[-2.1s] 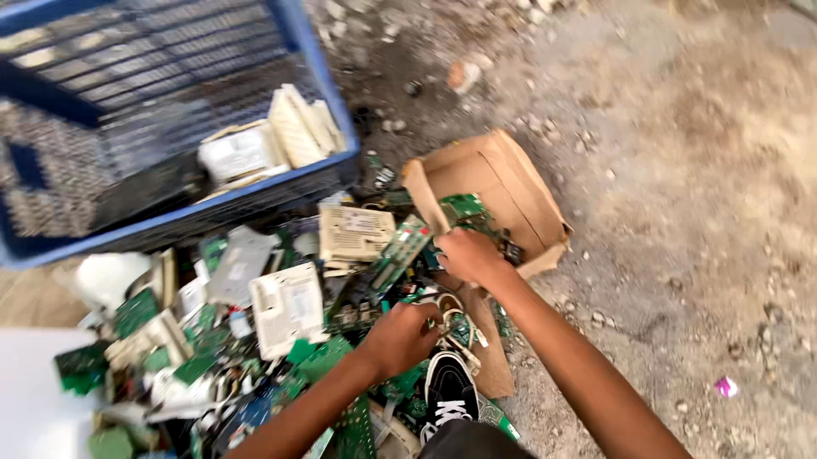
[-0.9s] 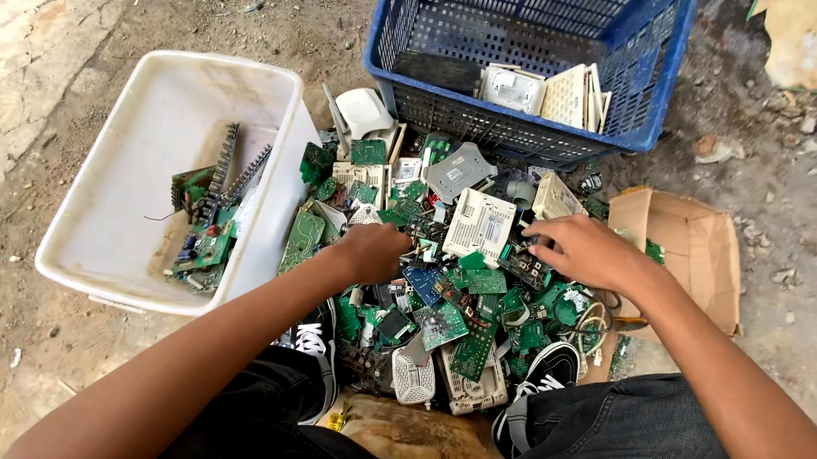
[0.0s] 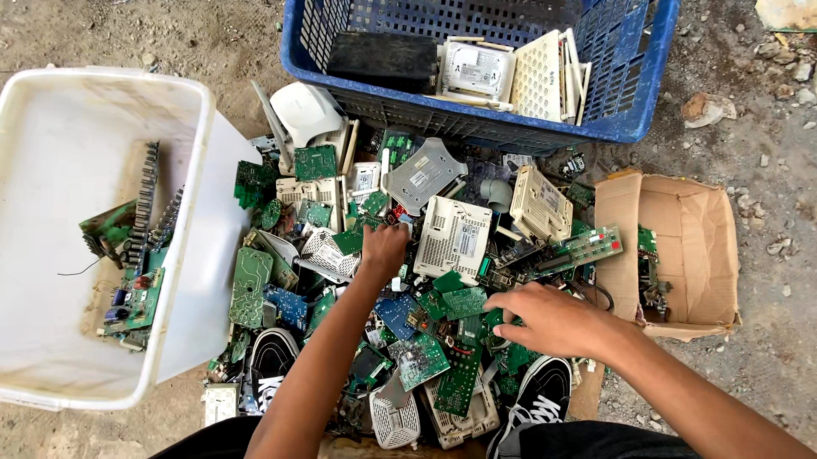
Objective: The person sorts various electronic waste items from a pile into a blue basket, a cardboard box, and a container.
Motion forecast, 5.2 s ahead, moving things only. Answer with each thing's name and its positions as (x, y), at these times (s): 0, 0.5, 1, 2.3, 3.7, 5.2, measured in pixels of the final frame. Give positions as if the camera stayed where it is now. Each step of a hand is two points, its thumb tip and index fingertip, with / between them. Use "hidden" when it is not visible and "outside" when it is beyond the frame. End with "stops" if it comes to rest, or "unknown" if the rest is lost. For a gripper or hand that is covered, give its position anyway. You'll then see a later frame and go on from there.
small dark circuit board piece: hidden (432, 219) (473, 404) (521, 407) (537, 356) (625, 268)
left hand: (402, 244)/(400, 239) (438, 230)/(448, 211) (487, 445)/(501, 378) outside/(510, 391) (532, 382)/(526, 324) (611, 277)/(618, 263)
right hand: (502, 329)/(487, 300) (525, 303)/(514, 278) (558, 350)/(535, 299) (560, 414)/(539, 369) (569, 391)/(567, 348) (640, 335)/(634, 331)

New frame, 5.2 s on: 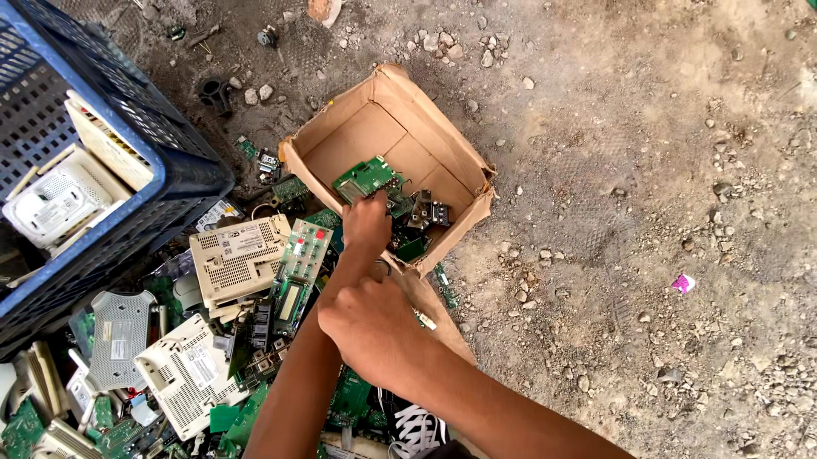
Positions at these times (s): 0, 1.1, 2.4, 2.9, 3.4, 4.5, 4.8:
small green circuit board: (106, 408) (106, 408) (106, 408) outside outside outside outside
left hand: (388, 220)/(381, 204) outside outside outside outside outside outside
right hand: (371, 319)/(353, 331) outside (122, 402)/(109, 403) (134, 380)/(128, 384) outside outside outside

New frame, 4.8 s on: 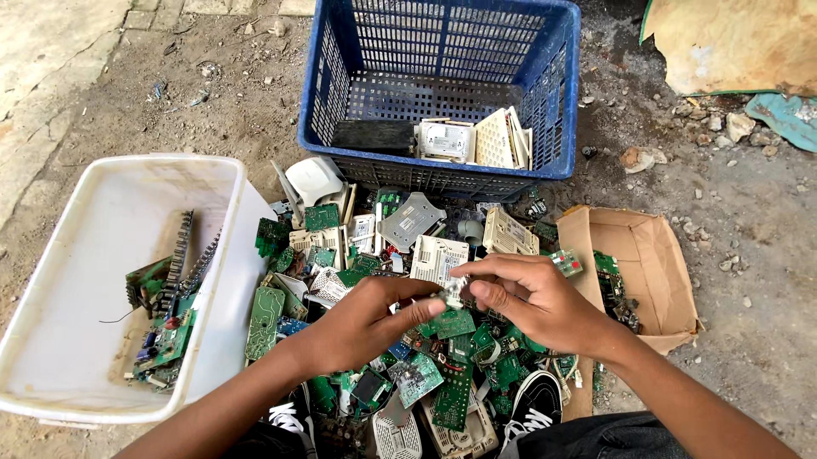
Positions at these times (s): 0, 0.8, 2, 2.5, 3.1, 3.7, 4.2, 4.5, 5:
small green circuit board: (453, 292) (430, 282) (183, 286) (175, 310) stops
left hand: (443, 306)/(449, 309) (404, 253)/(420, 297) (269, 288)/(286, 288) (264, 296)/(265, 285) (260, 294)/(260, 292) (361, 292)/(362, 289) (355, 307)/(348, 300) (350, 311)/(345, 307) (346, 319)/(347, 320)
right hand: (474, 290)/(451, 274) (446, 280)/(431, 261) (188, 285)/(195, 284) (198, 288)/(201, 290) (250, 249)/(248, 254) (454, 303)/(444, 309) (438, 294)/(432, 299) (400, 277)/(395, 281) (384, 294)/(383, 271)

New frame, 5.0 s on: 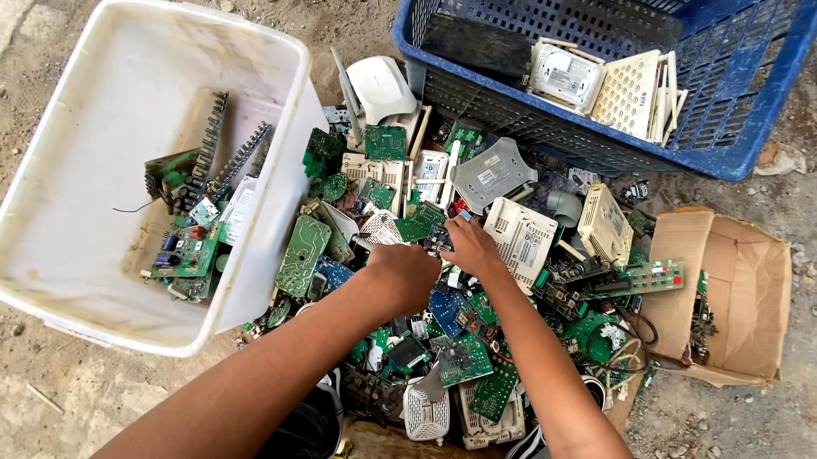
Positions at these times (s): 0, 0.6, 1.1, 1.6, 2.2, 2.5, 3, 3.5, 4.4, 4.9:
blue rectangular circuit board: (438, 238) (446, 226) (583, 326) (616, 368) (617, 367) (639, 365) (616, 366) (596, 334) (263, 201) (196, 218)
left hand: (411, 286)/(410, 287) (410, 274)/(405, 273) (527, 356)/(552, 282) (543, 385)/(587, 319) (529, 365)/(569, 304) (588, 395)/(605, 313) (606, 358)/(548, 409) (561, 311)/(530, 368) (337, 369)/(345, 354) (263, 348)/(278, 347)
right hand: (443, 252)/(447, 224) (430, 249)/(450, 213) (573, 367)/(580, 291) (639, 413)/(658, 347) (649, 425)/(670, 366) (666, 408)/(669, 335) (672, 337)/(619, 360) (636, 350)/(600, 307) (278, 195)/(283, 177) (177, 235)/(198, 216)

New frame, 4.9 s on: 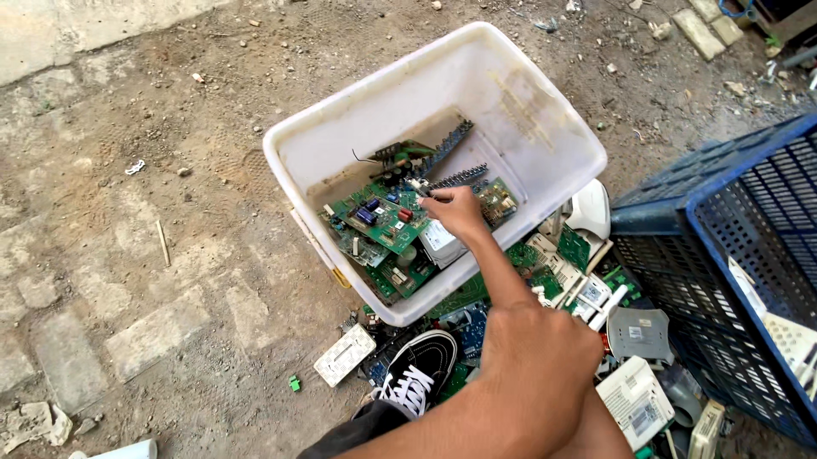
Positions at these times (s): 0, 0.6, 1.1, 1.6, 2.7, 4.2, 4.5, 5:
cream vented plastic router: (633, 402) (633, 402) (633, 402) (633, 402) (636, 407) (733, 413) outside outside
left hand: (552, 368)/(560, 374) (517, 335)/(521, 327) (493, 286)/(494, 279) (631, 388)/(619, 370) (596, 388)/(585, 375) (769, 375)/(709, 364) outside/(779, 446) outside
right hand: (419, 200)/(430, 194) (402, 221)/(407, 205) (509, 249)/(504, 245) outside outside/(703, 455) outside outside outside

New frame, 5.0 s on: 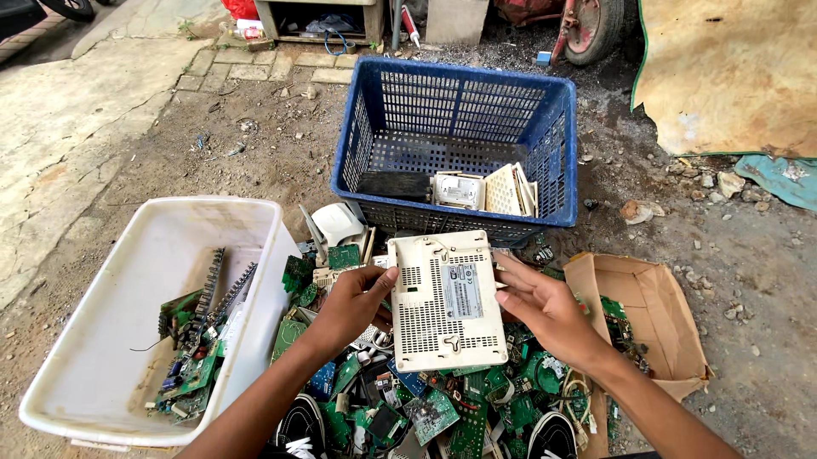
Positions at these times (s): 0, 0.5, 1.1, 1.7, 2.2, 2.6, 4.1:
cream vented plastic router: (446, 300) (437, 310) (458, 284) (439, 298) (431, 310) (456, 221) (460, 193)
left hand: (397, 269)/(404, 287) (395, 280)/(385, 271) (401, 270)/(400, 309) (389, 279)/(406, 291) (392, 268)/(407, 273) (424, 244)/(413, 217) (441, 218)/(433, 212)
right hand: (498, 299)/(494, 254) (486, 324)/(465, 276) (490, 293)/(481, 307) (477, 310)/(472, 340) (489, 289)/(478, 303) (508, 231)/(495, 239) (486, 221)/(486, 216)

